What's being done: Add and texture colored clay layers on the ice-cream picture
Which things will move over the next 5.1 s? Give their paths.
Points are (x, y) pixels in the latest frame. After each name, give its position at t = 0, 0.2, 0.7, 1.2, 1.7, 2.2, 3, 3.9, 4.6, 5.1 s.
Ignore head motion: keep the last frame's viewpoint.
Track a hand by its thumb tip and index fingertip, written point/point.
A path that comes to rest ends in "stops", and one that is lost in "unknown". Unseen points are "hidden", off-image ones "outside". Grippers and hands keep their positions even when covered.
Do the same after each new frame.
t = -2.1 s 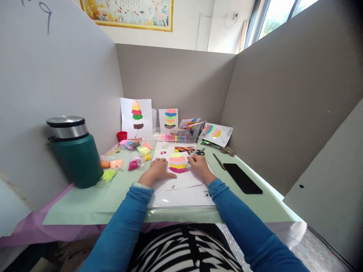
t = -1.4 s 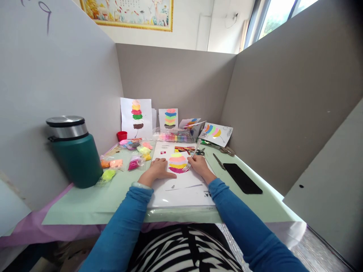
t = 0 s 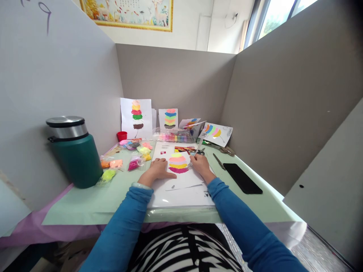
metal fork: (196, 153) (197, 153) (200, 152) (200, 152) (199, 153) (190, 154) (187, 151) (184, 152) stops
right hand: (192, 156)/(191, 161) (193, 155)/(193, 160) (196, 155)/(195, 159) (195, 154)/(195, 159) (195, 155)/(194, 160) (185, 155)/(185, 161) (182, 155)/(183, 159) (179, 155)/(180, 159) (176, 155)/(177, 159) (175, 155)/(177, 159)

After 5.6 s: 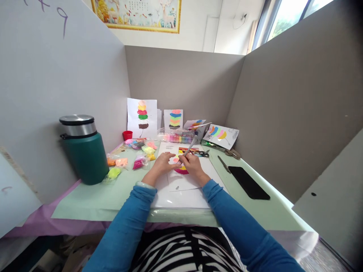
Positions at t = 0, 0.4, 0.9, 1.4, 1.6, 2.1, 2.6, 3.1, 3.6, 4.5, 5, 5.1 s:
metal fork: (187, 152) (173, 151) (162, 152) stops
left hand: (179, 167)/(175, 160) (175, 161)/(177, 161) (165, 160)/(168, 162) stops
right hand: (182, 155)/(181, 160) (189, 152)/(187, 157) (198, 163)/(198, 163) stops

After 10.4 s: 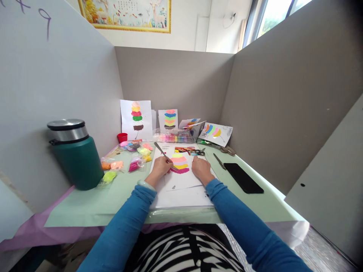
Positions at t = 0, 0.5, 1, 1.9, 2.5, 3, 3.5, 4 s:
metal fork: (166, 156) (161, 156) (158, 155) (159, 155) (166, 150) (186, 153) (196, 152) (189, 156)
left hand: (171, 165)/(172, 165) (166, 164)/(168, 164) (165, 163)/(167, 163) (166, 165)/(167, 164) (174, 158)/(175, 163) (180, 166)/(178, 173) (173, 164)/(168, 158) (177, 177)/(169, 166)
right hand: (195, 162)/(195, 161) (195, 162)/(195, 161) (195, 162)/(195, 161) (195, 161)/(195, 161) (185, 157)/(185, 160) (179, 158)/(177, 160) (189, 153)/(187, 159) (184, 159)/(184, 164)

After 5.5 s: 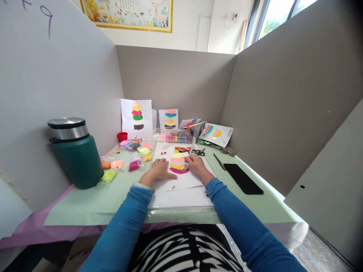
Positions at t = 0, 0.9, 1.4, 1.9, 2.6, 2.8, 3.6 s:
metal fork: (190, 154) (191, 152) (189, 154) (194, 148) (189, 153) (190, 152) (182, 155)
right hand: (186, 158)/(186, 162) (187, 156)/(188, 161) (185, 159)/(185, 164) (189, 155)/(190, 161) (186, 161)/(184, 161) (184, 161)/(183, 162) (178, 161)/(177, 163)

